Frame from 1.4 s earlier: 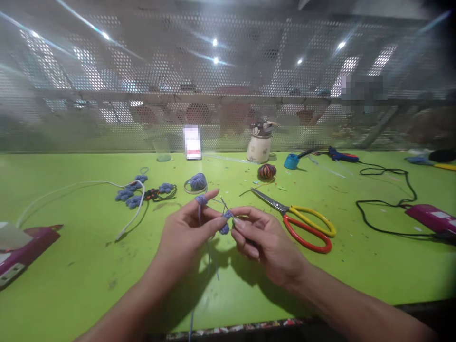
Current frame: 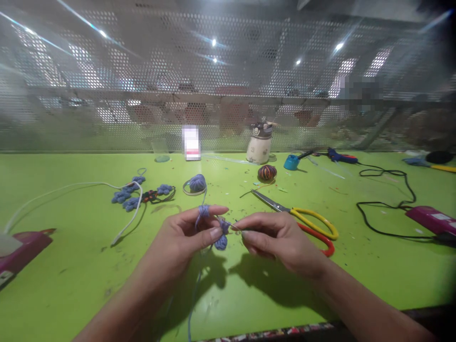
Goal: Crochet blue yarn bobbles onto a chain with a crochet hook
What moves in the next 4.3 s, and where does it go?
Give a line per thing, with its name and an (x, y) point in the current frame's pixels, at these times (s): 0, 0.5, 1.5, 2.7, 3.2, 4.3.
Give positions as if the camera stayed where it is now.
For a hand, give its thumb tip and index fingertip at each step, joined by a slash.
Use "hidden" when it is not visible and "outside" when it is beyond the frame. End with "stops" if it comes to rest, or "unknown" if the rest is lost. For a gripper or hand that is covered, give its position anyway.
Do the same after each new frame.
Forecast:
blue crochet bobble piece: (222, 235) (228, 236) (232, 227) (222, 235) (223, 233) (219, 230)
left hand: (227, 227)/(226, 209) (229, 233)/(230, 206) (229, 226)/(217, 206) (223, 225)/(216, 196) (220, 227)/(219, 198) (219, 229)/(207, 192)
right hand: (242, 236)/(231, 231) (239, 231)/(225, 215) (240, 223)/(228, 209) (256, 237)/(228, 229) (252, 238)/(223, 228) (253, 240)/(218, 222)

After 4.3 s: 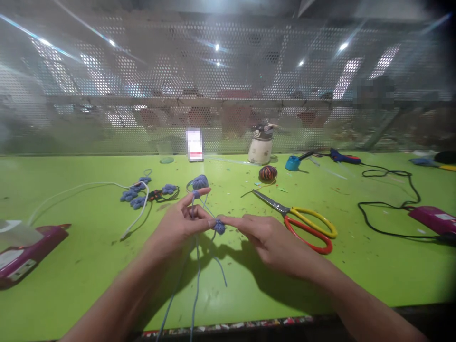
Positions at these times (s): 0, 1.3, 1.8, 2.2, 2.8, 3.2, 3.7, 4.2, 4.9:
green-handled crochet hook: hidden (239, 224) (237, 230) (233, 223) (242, 223) (248, 222) (249, 223) (239, 222) (238, 224)
blue crochet bobble piece: (219, 226) (223, 225) (221, 235) (226, 224) (223, 231) (221, 232) (220, 230) (226, 229) (227, 231)
left hand: (220, 224)/(209, 190) (224, 218)/(228, 211) (229, 231)/(233, 210) (229, 222)/(217, 224) (229, 225)/(200, 181) (227, 225)/(193, 175) (225, 223)/(197, 176) (230, 223)/(216, 188) (229, 229)/(224, 191)
right hand: (253, 236)/(219, 219) (238, 228)/(221, 218) (235, 233)/(221, 226) (232, 223)/(224, 214) (242, 227)/(229, 210) (249, 226)/(233, 214) (247, 229)/(233, 220) (239, 225)/(227, 211) (234, 229)/(222, 221)

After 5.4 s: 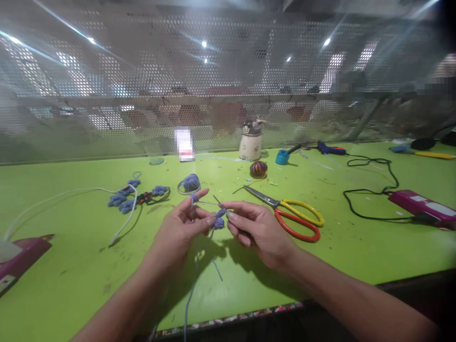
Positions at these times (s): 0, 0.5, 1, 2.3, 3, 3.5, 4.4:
green-handled crochet hook: (227, 214) (231, 220) hidden hidden (228, 222) stops
blue crochet bobble piece: (219, 220) (214, 226) (214, 233) (206, 227) (211, 226) (213, 225) (211, 229)
left hand: (221, 215)/(208, 191) (214, 219)/(213, 196) (217, 222)/(217, 201) (210, 220)/(209, 206) (212, 224)/(209, 203) (213, 224)/(211, 204) (217, 225)/(209, 191)
right hand: (226, 215)/(218, 206) (236, 223)/(218, 219) (250, 230)/(218, 226) (239, 231)/(210, 220) (226, 226)/(212, 217) stops

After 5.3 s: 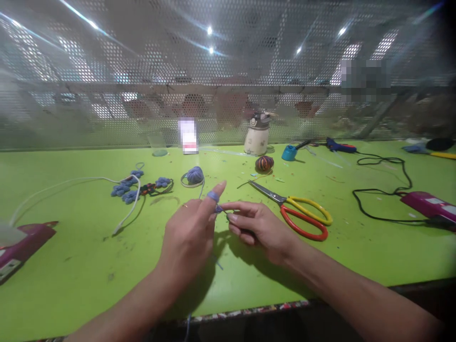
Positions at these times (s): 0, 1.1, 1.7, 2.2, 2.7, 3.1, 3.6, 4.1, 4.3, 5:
green-handled crochet hook: (228, 216) (244, 212) (236, 216) (234, 212) (235, 212) (232, 210) (235, 218) (236, 222) (233, 219) (230, 216)
blue crochet bobble piece: (218, 210) (216, 221) (220, 220) (221, 220) (224, 218) (227, 221) (226, 223) stops
left hand: (214, 214)/(221, 185) (223, 213)/(207, 181) (223, 217)/(221, 197) (222, 217)/(221, 193) (225, 221)/(224, 194) (230, 222)/(228, 198) stops
right hand: (226, 217)/(217, 209) (245, 216)/(230, 212) (237, 218)/(230, 216) (232, 214)/(223, 205) (234, 214)/(220, 203) (228, 216)/(228, 219) (227, 228)/(228, 225) (227, 240)/(225, 226) (226, 230)/(227, 228) (228, 220)/(229, 228)

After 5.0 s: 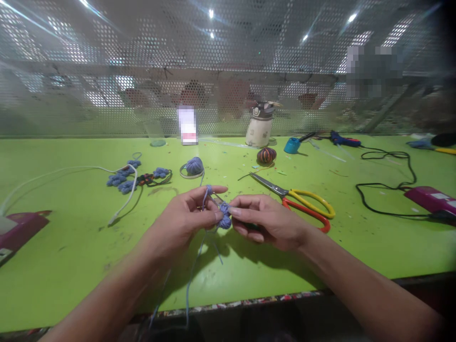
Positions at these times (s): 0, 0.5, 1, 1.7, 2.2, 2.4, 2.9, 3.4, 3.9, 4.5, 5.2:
green-handled crochet hook: (231, 207) (236, 203) (238, 202) (239, 207) (240, 207) (241, 209) stops
left hand: (228, 212)/(227, 190) (234, 215)/(231, 188) (235, 221)/(233, 187) (233, 218)/(231, 188) (235, 219)/(236, 192) (234, 219)/(236, 193) (233, 221)/(238, 194) (230, 223)/(237, 196) (234, 217)/(239, 197) (229, 227)/(241, 200) (231, 223)/(239, 202)
right hand: (229, 211)/(230, 220) (227, 207)/(232, 216) (228, 206)/(236, 217) (229, 217)/(230, 218) (229, 219)/(230, 220) (227, 225)/(228, 220) (230, 224)/(230, 221) (232, 221)/(232, 221) (229, 223)/(228, 223) (229, 224)/(213, 206) (228, 224)/(212, 203)

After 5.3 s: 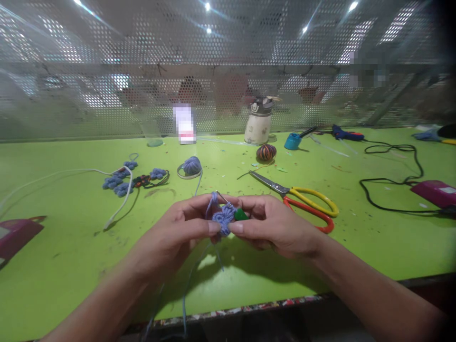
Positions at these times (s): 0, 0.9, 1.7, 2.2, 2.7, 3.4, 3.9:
green-handled crochet hook: (239, 214) (234, 206) (229, 207) (230, 206) (232, 204) (231, 202) (234, 201)
blue crochet bobble piece: (223, 219) (221, 217) (219, 212) (218, 213) (219, 211) (225, 208) (224, 209)
left hand: (227, 225)/(236, 203) (225, 220)/(226, 181) (225, 211)/(222, 186) (225, 213)/(222, 190) (220, 207)/(219, 187) (221, 214)/(243, 207) (221, 204)/(212, 175)
right hand: (225, 229)/(209, 205) (230, 213)/(223, 210) (227, 212)/(217, 202) (228, 210)/(218, 198) (230, 208)/(219, 198) (229, 206)/(221, 197) (235, 204)/(223, 187)

